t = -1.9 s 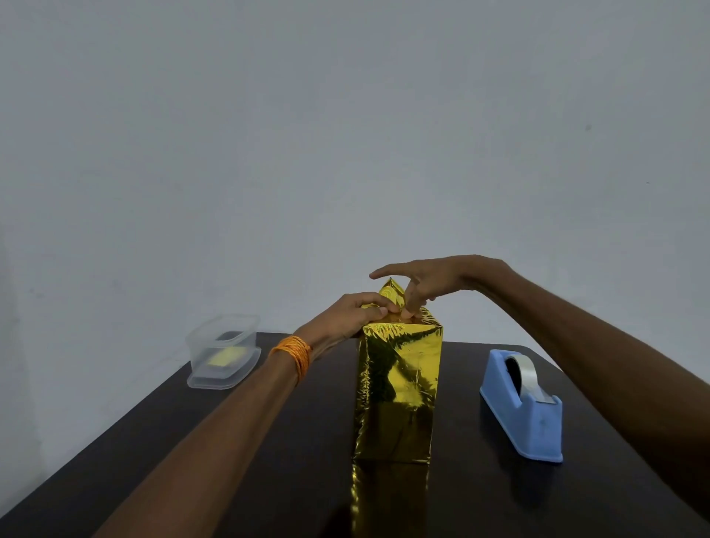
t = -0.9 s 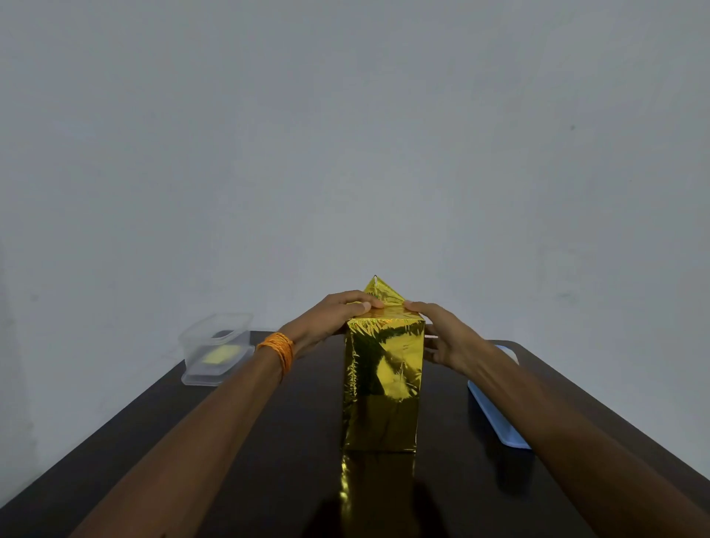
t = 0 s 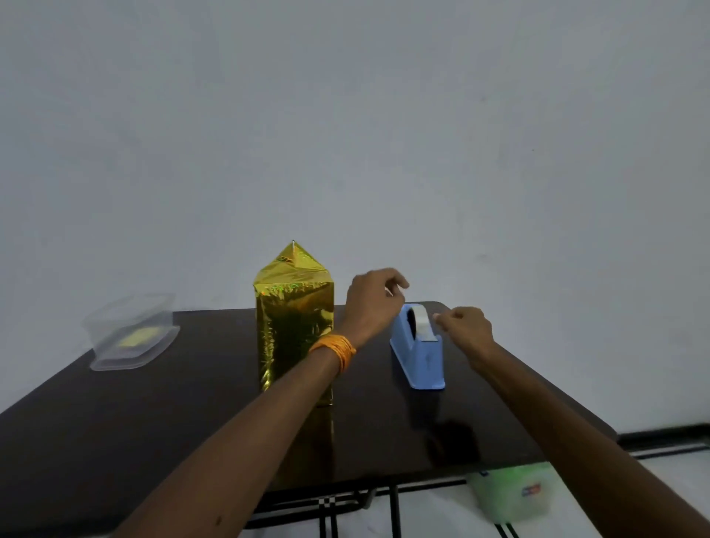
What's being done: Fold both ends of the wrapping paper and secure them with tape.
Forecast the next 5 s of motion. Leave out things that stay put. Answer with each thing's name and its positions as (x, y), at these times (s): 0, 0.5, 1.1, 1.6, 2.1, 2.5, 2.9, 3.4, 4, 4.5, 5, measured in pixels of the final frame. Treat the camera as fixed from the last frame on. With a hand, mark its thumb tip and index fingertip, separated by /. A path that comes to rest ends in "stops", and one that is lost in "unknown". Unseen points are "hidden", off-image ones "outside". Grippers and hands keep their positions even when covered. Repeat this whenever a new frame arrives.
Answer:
piece of clear tape: hidden hidden hidden (440, 364) (403, 310) (359, 276) (273, 251) (275, 266) (269, 270) hidden hidden
left hand: (393, 291)/(406, 290) (430, 363)/(412, 354) (431, 363)/(416, 348) (421, 365)/(414, 348) (405, 305)/(398, 312) (356, 274)/(353, 279) (274, 249)/(268, 253) (284, 276)/(272, 272) (272, 258)/(259, 269) (269, 266)/(274, 276) (272, 260)/(276, 274)
right hand: (435, 318)/(446, 329) (424, 334)/(430, 340) (426, 338)/(430, 351) (440, 365)/(440, 381) (423, 291)/(397, 313) (378, 252)/(360, 278) (305, 271)/(320, 263) (302, 272)/(313, 273) stops

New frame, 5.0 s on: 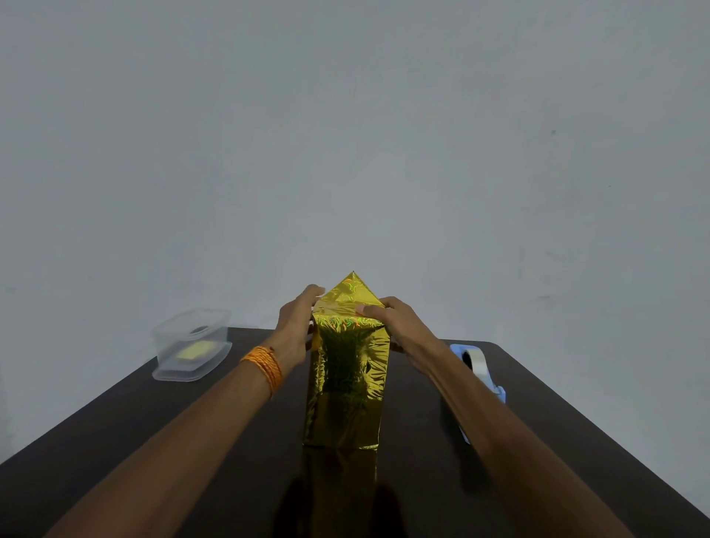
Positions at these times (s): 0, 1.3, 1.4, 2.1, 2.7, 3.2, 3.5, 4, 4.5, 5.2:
gold foil wrapped box: (347, 372) (343, 371) (338, 370) (330, 375) (335, 368) (340, 367) stops
left hand: (327, 290)/(330, 304) (319, 295)/(318, 310) (322, 293)/(313, 311) (303, 318)/(307, 322) (321, 334)/(304, 312) (322, 330)/(316, 358) (440, 376)/(430, 385) (492, 411)/(474, 401) (492, 412)/(471, 392) (496, 413)/(472, 395)
right hand: (360, 303)/(366, 303) (385, 305)/(387, 301) (359, 323)/(366, 311) (329, 349)/(368, 312) (366, 344)/(371, 311) (388, 344)/(395, 316) (472, 350)/(469, 351) (489, 379)/(489, 395) (483, 364)/(486, 381) (489, 398)/(492, 417)

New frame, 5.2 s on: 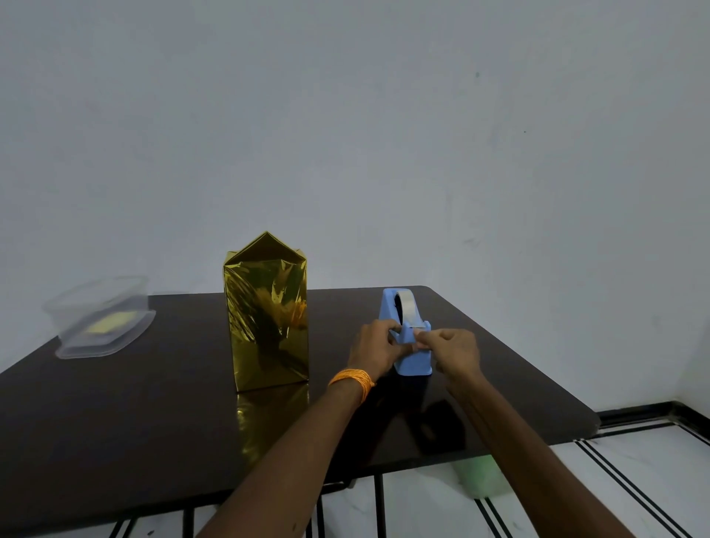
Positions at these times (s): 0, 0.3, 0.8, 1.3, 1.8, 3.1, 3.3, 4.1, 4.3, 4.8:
gold foil wrapped box: (267, 318) (267, 318) (267, 318) (260, 321) (260, 319) (279, 328) (279, 328) (275, 328) stops
piece of clear tape: (415, 329) (424, 355) hidden hidden hidden hidden hidden (286, 228) (274, 235) (267, 244)
left hand: (422, 344)/(402, 331) (402, 365)/(399, 330) (356, 237)/(365, 226) (236, 238)/(254, 249) (242, 248)/(248, 260) (290, 279)/(275, 256) (298, 284)/(278, 254) (300, 290)/(276, 258) stops
right hand: (417, 332)/(420, 348) (424, 355)/(432, 368) (365, 275)/(374, 250) (273, 249)/(283, 217) (268, 240)/(279, 210) (282, 254)/(294, 225) (282, 253)/(293, 224) (285, 229)/(283, 223) (269, 234)/(260, 178) (260, 241)/(242, 201)

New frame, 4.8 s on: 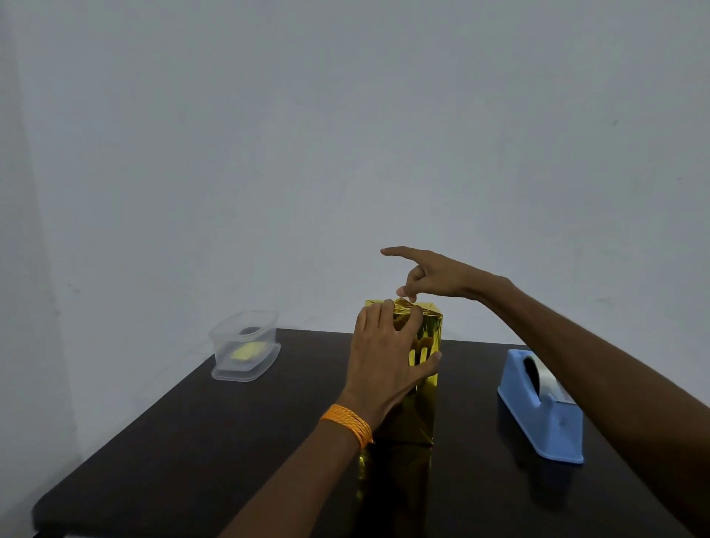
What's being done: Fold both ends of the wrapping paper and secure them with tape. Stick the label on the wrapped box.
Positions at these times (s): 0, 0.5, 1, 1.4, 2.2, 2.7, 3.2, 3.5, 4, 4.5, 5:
gold foil wrapped box: (413, 383) (412, 384) (414, 383) (402, 373) (402, 373) (402, 371) (399, 369) (408, 370) (409, 396) (406, 388) (406, 388)
left hand: (438, 349)/(413, 310) (436, 348)/(413, 311) (436, 343)/(413, 306) (391, 286)/(369, 270) (384, 297)/(390, 298) (382, 332)/(378, 326) (386, 361)/(374, 337) (382, 353)/(382, 352) (382, 370)/(384, 381) (335, 347)/(339, 367) (210, 323)/(209, 331)
right hand: (397, 293)/(382, 255) (397, 301)/(402, 273) (411, 308)/(411, 308) (409, 305)/(413, 310) (412, 305)/(414, 312) (433, 293)/(422, 309) (420, 385)/(424, 356) (435, 356)/(426, 364) (438, 367)/(435, 391) (437, 331)/(435, 346) (268, 319)/(274, 327)

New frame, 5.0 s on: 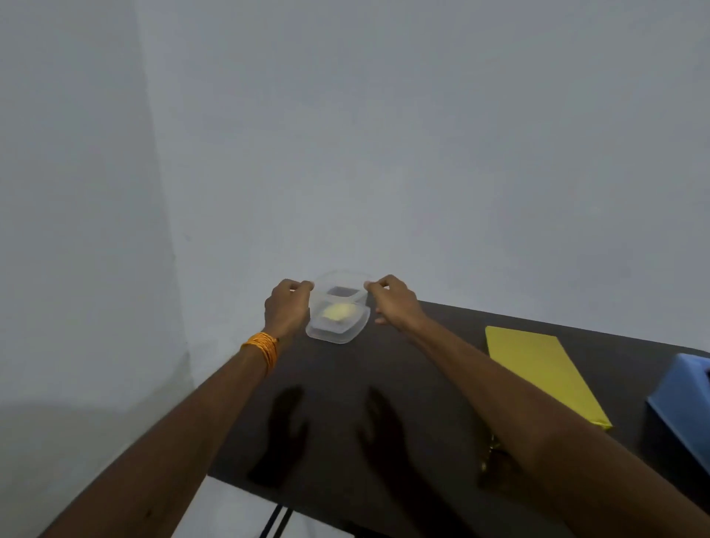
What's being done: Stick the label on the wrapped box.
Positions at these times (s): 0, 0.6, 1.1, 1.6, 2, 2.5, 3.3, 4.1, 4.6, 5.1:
clear plastic container: (338, 303) (338, 289) (343, 358) stops
white sticker label: hidden hidden hidden hidden hidden (334, 340) (512, 372) (579, 416) (598, 429) (603, 443)
yellow label backing paper: hidden hidden hidden hidden hidden (336, 342) (513, 372) (583, 417) (629, 416) (638, 427)
left hand: (310, 280)/(307, 288) (320, 286)/(315, 292) (315, 340)/(315, 352) (287, 292)/(292, 301) (290, 289)/(301, 295) (306, 293)/(315, 299) (505, 363)/(506, 346) (574, 421)/(583, 399) (593, 435)/(609, 416) (600, 444)/(624, 429)
right hand: (368, 282)/(372, 291) (352, 301)/(350, 303) (365, 353)/(363, 362) (328, 359)/(339, 352) (334, 356)/(340, 355) (336, 332)/(342, 330) (521, 358)/(507, 364) (592, 413)/(576, 412) (609, 426)/(599, 428) (613, 433)/(599, 433)

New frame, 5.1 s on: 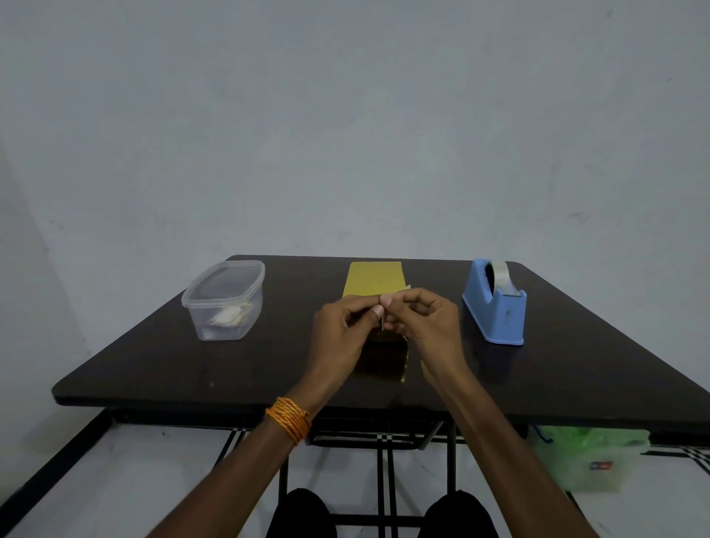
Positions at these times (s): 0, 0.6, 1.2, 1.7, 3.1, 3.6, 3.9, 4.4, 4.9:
white sticker label: (382, 306) (382, 308) (383, 309) (386, 306) (288, 287) (255, 262) (262, 271) (284, 278) (312, 276)
yellow label backing paper: (399, 292) (399, 295) (402, 290) (390, 304) (378, 301) (276, 316) (280, 342) (288, 360) (288, 360)
left hand: (379, 306)/(389, 294) (379, 313)/(389, 298) (374, 313)/(385, 299) (373, 305)/(389, 298) (265, 284)/(272, 286) (224, 269)/(230, 270) (235, 274)/(244, 277) (259, 275)/(267, 282) (303, 277)/(308, 280)
right hand: (386, 298)/(385, 303) (387, 305)/(386, 310) (388, 305)/(386, 307) (389, 303)/(388, 310) (400, 292)/(395, 294) (300, 320)/(294, 317) (301, 342)/(301, 332) (306, 307)/(313, 301) (334, 290)/(335, 289)

